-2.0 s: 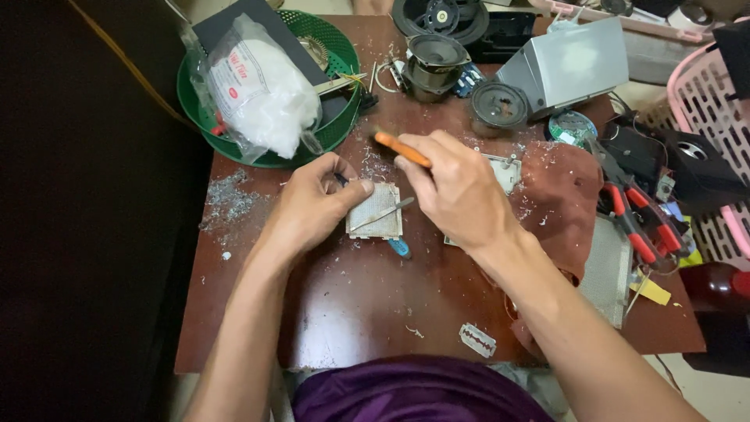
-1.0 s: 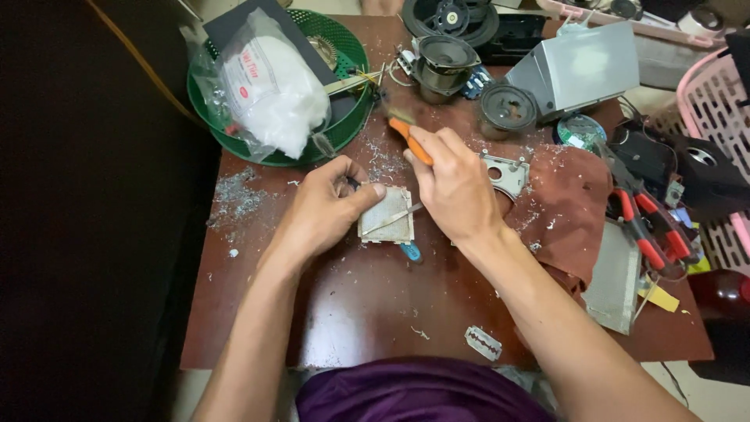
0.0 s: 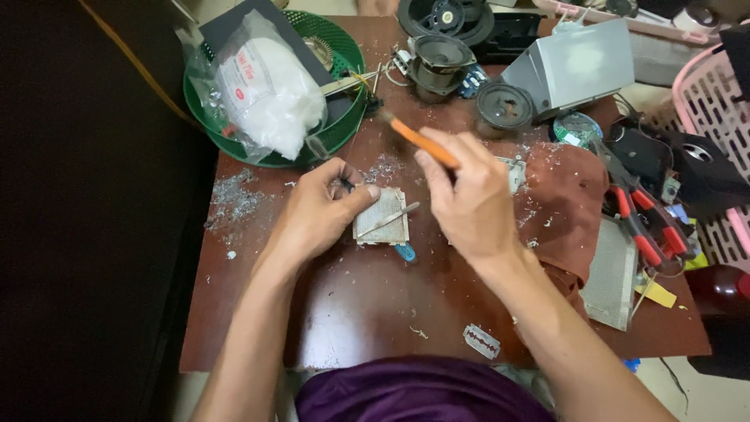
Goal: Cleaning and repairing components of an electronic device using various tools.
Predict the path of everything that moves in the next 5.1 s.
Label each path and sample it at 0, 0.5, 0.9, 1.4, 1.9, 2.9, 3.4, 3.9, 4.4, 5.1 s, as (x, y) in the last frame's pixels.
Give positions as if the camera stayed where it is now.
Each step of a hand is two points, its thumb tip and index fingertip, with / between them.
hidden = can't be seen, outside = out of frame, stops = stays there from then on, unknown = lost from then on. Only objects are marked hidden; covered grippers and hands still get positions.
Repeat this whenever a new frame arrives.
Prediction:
orange-handled paintbrush: (416, 138) (409, 182) (388, 199) (425, 174) (406, 244) (394, 215) (338, 235) (347, 238) (423, 265) (415, 273)
small square metal plate: (381, 217) (353, 200) (323, 251) (321, 242) (328, 218) (338, 143) (336, 134) (333, 131) (387, 143) (424, 131)
wooden-handled knife: hidden hidden hidden hidden hidden hidden hidden hidden (353, 77) (382, 117)
blue toothbrush: (403, 250) (378, 237) (342, 291) (344, 281) (359, 254) (379, 146) (380, 135) (377, 133) (417, 159) (397, 123)
metal tweezers: (388, 220) (360, 204) (329, 257) (329, 246) (336, 223) (346, 143) (345, 132) (340, 131) (408, 166) hidden
left hand: (375, 192)/(357, 193) (346, 172)/(334, 172) (328, 223)/(312, 228) (324, 212)/(312, 213) (323, 190)/(310, 195) (305, 123)/(293, 131) (299, 111)/(289, 121) (294, 110)/(283, 119) (369, 117)/(350, 123) (385, 138)/(358, 122)
right hand: (418, 156)/(417, 133) (418, 197)/(414, 164) (393, 219)/(397, 188) (425, 187)/(433, 156) (408, 265)/(397, 217) (400, 234)/(408, 202) (359, 258)/(346, 218) (354, 277)/(340, 236) (424, 304)/(433, 258) (422, 304)/(423, 260)

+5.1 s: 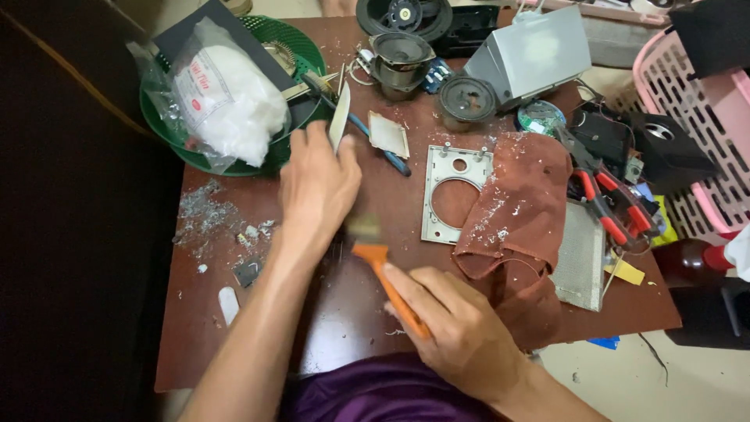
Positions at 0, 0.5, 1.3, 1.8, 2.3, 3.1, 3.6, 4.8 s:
orange-handled paintbrush: (384, 275) (432, 200) (330, 196) (440, 257) (392, 259) (271, 265) (326, 230) (496, 224)
wooden-handled knife: (340, 123) (325, 170) stops
silver speaker faceplate with round holes: (456, 195) (456, 195) (463, 189) (524, 174) (488, 176) (455, 196) (462, 192) (640, 185)
reddish-brown cloth: (519, 229) (519, 229) (531, 210) (542, 210) (524, 192) (499, 226) (499, 226) (574, 248)
metal tweezers: hidden hidden hidden (329, 242) (329, 242) (355, 213) (452, 231) hidden
left hand: (349, 143)/(322, 128) (366, 180)/(370, 140) (351, 186)/(355, 181) (451, 262)/(457, 243) (404, 250)/(408, 237) (268, 240)/(307, 250) (324, 204)/(350, 217) (516, 219)/(520, 212)
right hand: (394, 306)/(390, 262) (426, 233)/(445, 186) (427, 237)/(472, 216) (566, 208)/(535, 211) (504, 204)/(507, 217) (372, 217)/(379, 219) (440, 247)/(468, 229) (746, 222)/(700, 202)

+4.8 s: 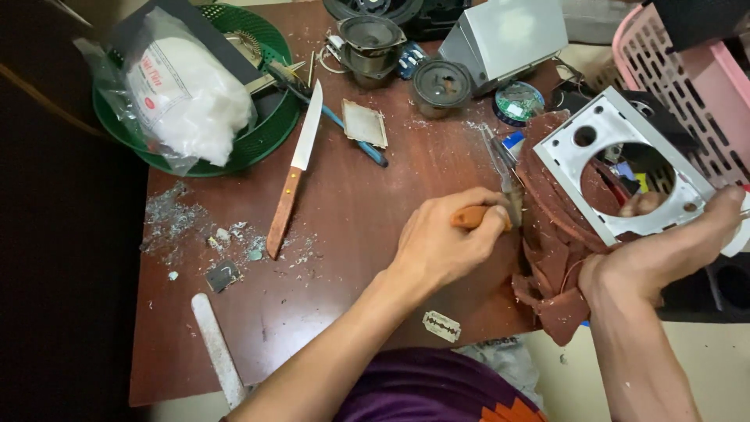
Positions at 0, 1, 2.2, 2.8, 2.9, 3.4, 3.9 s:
orange-handled paintbrush: (478, 217) (490, 181) (491, 161) (492, 140) (474, 156) (434, 171) (420, 138)
silver speaker faceplate with round holes: (625, 172) (636, 165) (618, 161) (605, 164) (608, 164) (596, 166) (570, 169)
reddish-brown cloth: (557, 240) (570, 232) (561, 239) (553, 246) (556, 244) (553, 249) (543, 249)
metal tweezers: hidden outside outside (728, 196) (731, 194) (718, 192) (665, 193)
left hand: (498, 212)/(503, 204) (504, 169)/(491, 187) (510, 142)/(495, 151) (521, 133)/(491, 130) (502, 137)/(478, 138) (467, 147)/(442, 156) (453, 127)/(427, 129)
right hand: (731, 208)/(685, 188) (739, 193)/(700, 186) (713, 183)/(683, 171) (689, 181)/(668, 169) (691, 178)/(668, 170) (677, 183)/(646, 186) (635, 181)/(620, 188)

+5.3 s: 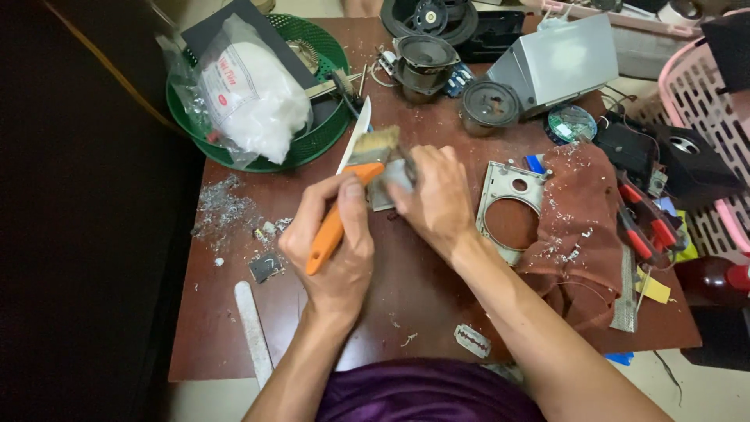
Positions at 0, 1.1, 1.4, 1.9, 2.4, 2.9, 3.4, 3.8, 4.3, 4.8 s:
orange-handled paintbrush: (346, 199) (339, 204) (339, 203) (376, 182) (355, 192) (401, 203) (447, 193) (439, 212) (489, 220) (522, 214)
small square metal plate: (390, 185) (481, 151) stops
silver speaker faceplate with round holes: (510, 212) (510, 212) (510, 212) (510, 212) (510, 212) (502, 212) (516, 210) (520, 210) (555, 198) (585, 210)
reddish-brown cloth: (574, 234) (574, 234) (574, 234) (574, 234) (574, 234) (574, 234) (574, 234) (574, 234) (595, 226) (600, 243)
metal tweezers: hidden (402, 178) (429, 169) (478, 153) (478, 177) (479, 205) (480, 217) (489, 214) (600, 212) (672, 226)
small black screwdriver: (448, 167) (448, 167) (412, 196) (423, 200) (412, 213) hidden hidden hidden (570, 221) (625, 221)
metal scalpel-like tool: hidden (406, 193) (421, 184) (448, 170) (430, 134) (443, 134) stops
left hand: (348, 179)/(349, 177) (342, 187)/(341, 183) (345, 184)/(345, 180) (391, 158)/(387, 152) (361, 172)/(358, 164) (416, 179)/(414, 179) (474, 175)/(463, 177) (462, 191)/(457, 189) (510, 219)/(510, 204) (541, 211)/(543, 200)
right hand: (393, 190)/(414, 173) (429, 208)/(429, 192) (440, 194)/(454, 181) (455, 184)/(465, 183) (434, 191)/(436, 195) (481, 212)/(486, 198) (463, 230)/(484, 217) (471, 235)/(489, 225) (546, 222)/(564, 228) (611, 229)/(630, 242)

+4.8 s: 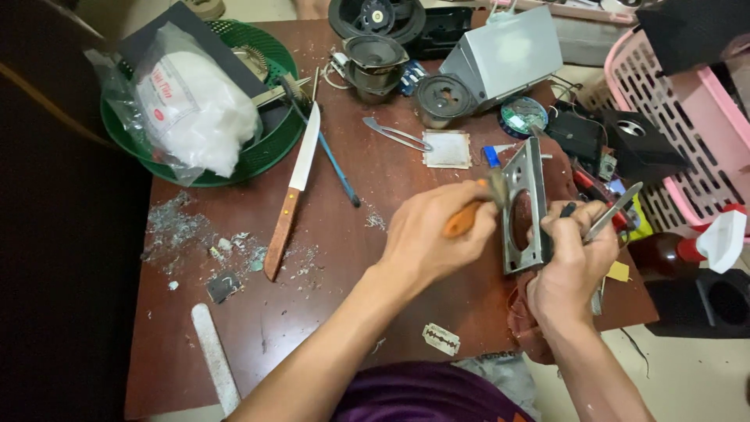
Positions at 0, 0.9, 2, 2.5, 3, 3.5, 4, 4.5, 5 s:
orange-handled paintbrush: (470, 213) (415, 254) (416, 200) (384, 228) (355, 235) (340, 297) (338, 281) (281, 252) (241, 258)
wooden-handled knife: (294, 190) (294, 190) (294, 190) (294, 190) (294, 190) (294, 190) (303, 161) (416, 209) (415, 216)
blue toothbrush: (327, 150) (327, 150) (327, 150) (327, 150) (327, 150) (308, 165) (316, 146) (402, 160) (403, 169)
silver speaker faceplate with round holes: (524, 206) (505, 205) (506, 204) (473, 196) (468, 201) (471, 210) stops
reddish-brown cloth: (548, 234) (537, 224) (544, 221) (532, 227) stops
metal tweezers: (612, 212) (573, 199) (563, 206) (494, 209) (447, 208) (328, 132) (358, 95) (441, 151) (441, 157)
small black screwdriver: (566, 212) (527, 211) (525, 211) hidden hidden hidden hidden hidden hidden
left hand: (487, 209)/(489, 198) (432, 255)/(429, 247) (425, 187)/(418, 187) (394, 214)/(387, 215) (373, 209)/(367, 216) (353, 287)/(353, 289) (358, 267)/(359, 261) (290, 242)/(284, 234) (254, 247)/(253, 243)
right hand: (559, 220)/(576, 231) (522, 216)/(544, 232) (519, 216)/(541, 232) (473, 213)/(488, 223) (427, 225)/(454, 221) (326, 140)/(344, 154) (325, 119)/(336, 123) (423, 159)/(431, 167) (426, 164)/(434, 173)

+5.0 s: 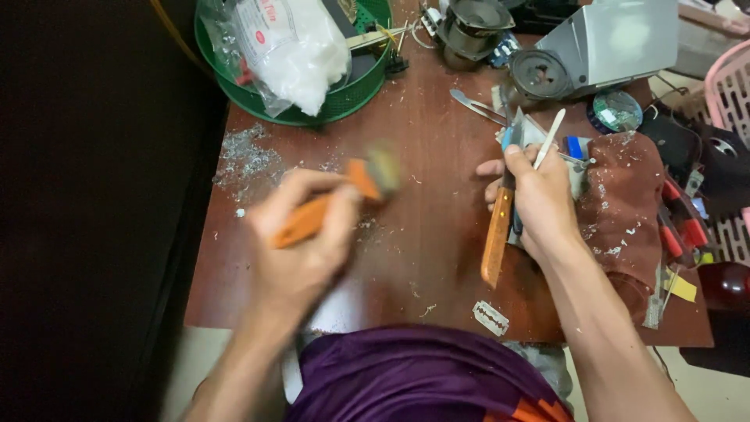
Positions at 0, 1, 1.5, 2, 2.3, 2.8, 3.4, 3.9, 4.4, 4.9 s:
orange-handled paintbrush: (337, 199) (273, 205) (285, 188) (312, 174) (419, 132) (364, 168) (370, 151) (364, 184) (364, 184) hidden
wooden-handled knife: (506, 195) (496, 207) (500, 207) (509, 211) (512, 212) (459, 201) (455, 153) (455, 153) (455, 153) hidden
blue toothbrush: (509, 143) (485, 152) (487, 152) (492, 153) (490, 153) (442, 150) (425, 123) (425, 123) (425, 123) hidden
silver speaker faceplate with round holes: (551, 197) (551, 197) (551, 197) (551, 197) (551, 197) (551, 197) (551, 197) (551, 197) (558, 199) (585, 214)
reddish-brown cloth: (619, 223) (619, 223) (619, 223) (619, 223) (619, 223) (619, 223) (619, 223) (619, 223) (615, 250) (432, 211)
metal tweezers: (548, 138) (511, 144) (513, 144) (517, 145) (513, 145) (464, 137) (443, 121) (446, 129) (446, 129) hidden
small black screwdriver: hidden hidden hidden hidden hidden hidden hidden (438, 152) (428, 167) hidden
left hand: (346, 192)/(344, 188) (291, 199)/(293, 205) (290, 159)/(289, 179) (321, 151)/(321, 168) (424, 124)/(420, 124) (364, 183)/(365, 151) (377, 193)/(389, 169) (454, 178)/(455, 166) (610, 245)/(580, 222) (382, 166)/(403, 180)
right hand: (514, 146)/(519, 157) (484, 161)/(491, 171) (484, 161)/(490, 171) (486, 162)/(491, 170) (483, 163)/(486, 168) (438, 156)/(441, 163) (418, 135)/(435, 137) (490, 150)/(501, 140) (646, 192)/(671, 197) (423, 104)/(407, 114)

